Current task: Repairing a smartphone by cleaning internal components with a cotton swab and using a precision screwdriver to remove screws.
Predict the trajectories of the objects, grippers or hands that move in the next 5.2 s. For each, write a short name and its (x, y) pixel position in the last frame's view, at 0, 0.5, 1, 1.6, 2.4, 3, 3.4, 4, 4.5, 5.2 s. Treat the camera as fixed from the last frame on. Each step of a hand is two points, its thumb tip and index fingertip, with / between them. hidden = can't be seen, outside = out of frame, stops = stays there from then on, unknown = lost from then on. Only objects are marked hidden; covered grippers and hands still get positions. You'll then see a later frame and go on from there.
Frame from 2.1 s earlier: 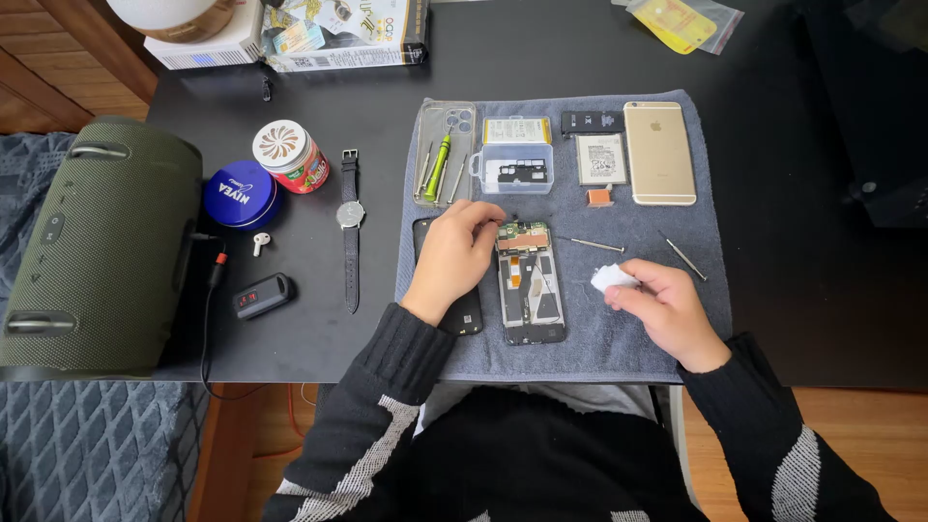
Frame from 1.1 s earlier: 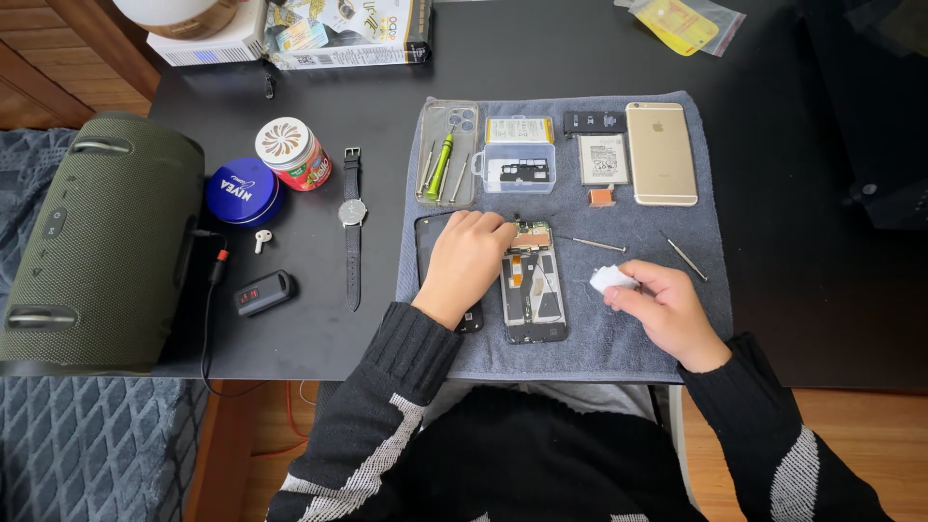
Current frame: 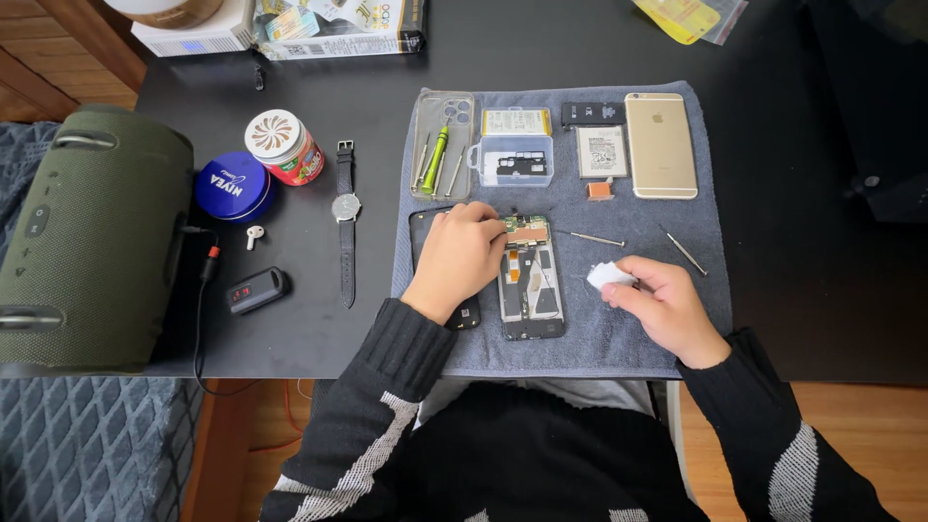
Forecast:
left hand: (501, 236)/(503, 236) (488, 240)/(502, 241) (482, 246)/(496, 244) (507, 250)/(507, 247) (500, 254)/(507, 257) (497, 252)/(507, 254) (499, 252)/(504, 255) (494, 253)/(503, 258) (497, 257)/(507, 257) (512, 257)/(526, 255)

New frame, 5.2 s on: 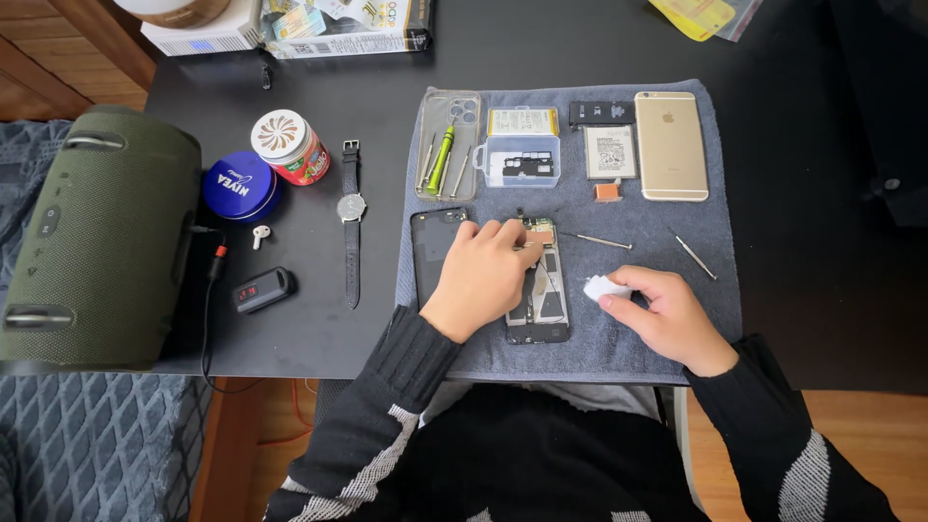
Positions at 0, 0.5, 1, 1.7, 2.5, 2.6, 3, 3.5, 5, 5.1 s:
white folded tissue wad: (605, 289) (603, 289) (604, 277) (528, 231) (515, 233) (513, 234) (508, 229) (520, 235) (532, 225) (538, 216)
left hand: (517, 259)/(530, 257) (515, 264)/(532, 258) (503, 258)/(513, 233) (500, 245)/(500, 244) (499, 245)/(503, 235) (500, 243)/(505, 232) (502, 248)/(504, 223) (504, 244)/(496, 249) (515, 227)/(496, 235) (511, 232)/(494, 230)
right hand: (602, 301)/(600, 300) (605, 300)/(599, 299) (613, 290)/(602, 280) (537, 237)/(537, 242) (522, 242)/(519, 253) (520, 243)/(518, 252) (516, 236)/(523, 248) (536, 240)/(529, 246) (537, 230)/(532, 233) (542, 223)/(540, 218)

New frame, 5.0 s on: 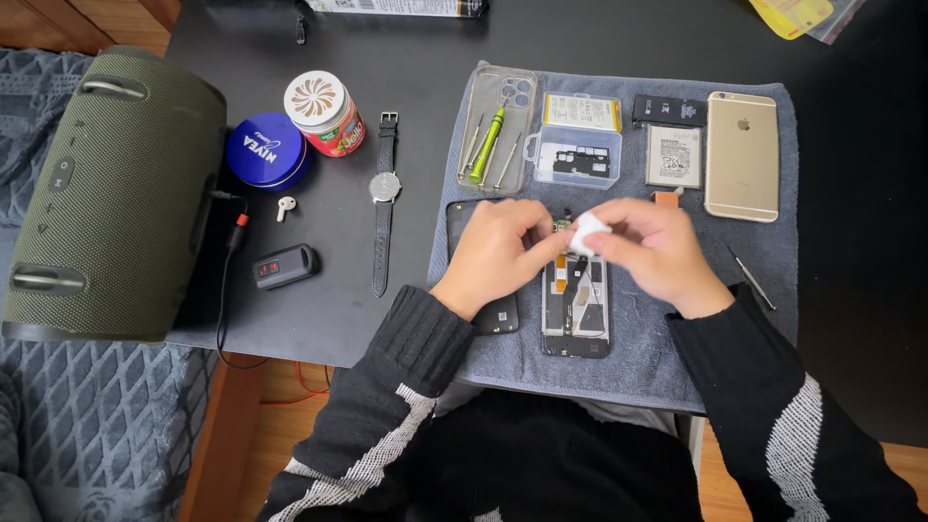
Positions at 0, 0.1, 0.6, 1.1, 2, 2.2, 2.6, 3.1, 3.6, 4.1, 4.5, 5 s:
white folded tissue wad: (587, 233) (593, 223) (600, 219) (607, 219) stops
left hand: (573, 235)/(548, 241) (564, 239)/(545, 234) (554, 256)/(554, 219) stops
right hand: (593, 240)/(586, 242) (596, 231)/(595, 226) (607, 223)/(597, 208) (610, 223)/(596, 215) (611, 224)/(598, 220) stops

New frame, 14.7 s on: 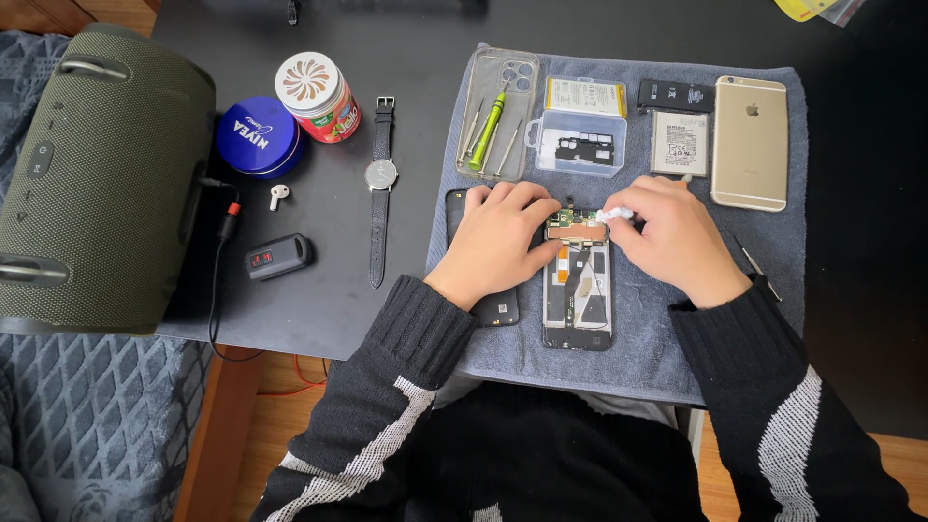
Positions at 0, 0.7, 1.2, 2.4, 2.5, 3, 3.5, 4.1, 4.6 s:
white folded tissue wad: (615, 215) (615, 215) (615, 215) (602, 218) (600, 224) stops
right hand: (618, 217)/(605, 211) (620, 218)/(606, 213) (620, 218)/(607, 212) (609, 220)/(593, 216) (607, 225)/(591, 221) (602, 231)/(588, 227) stops

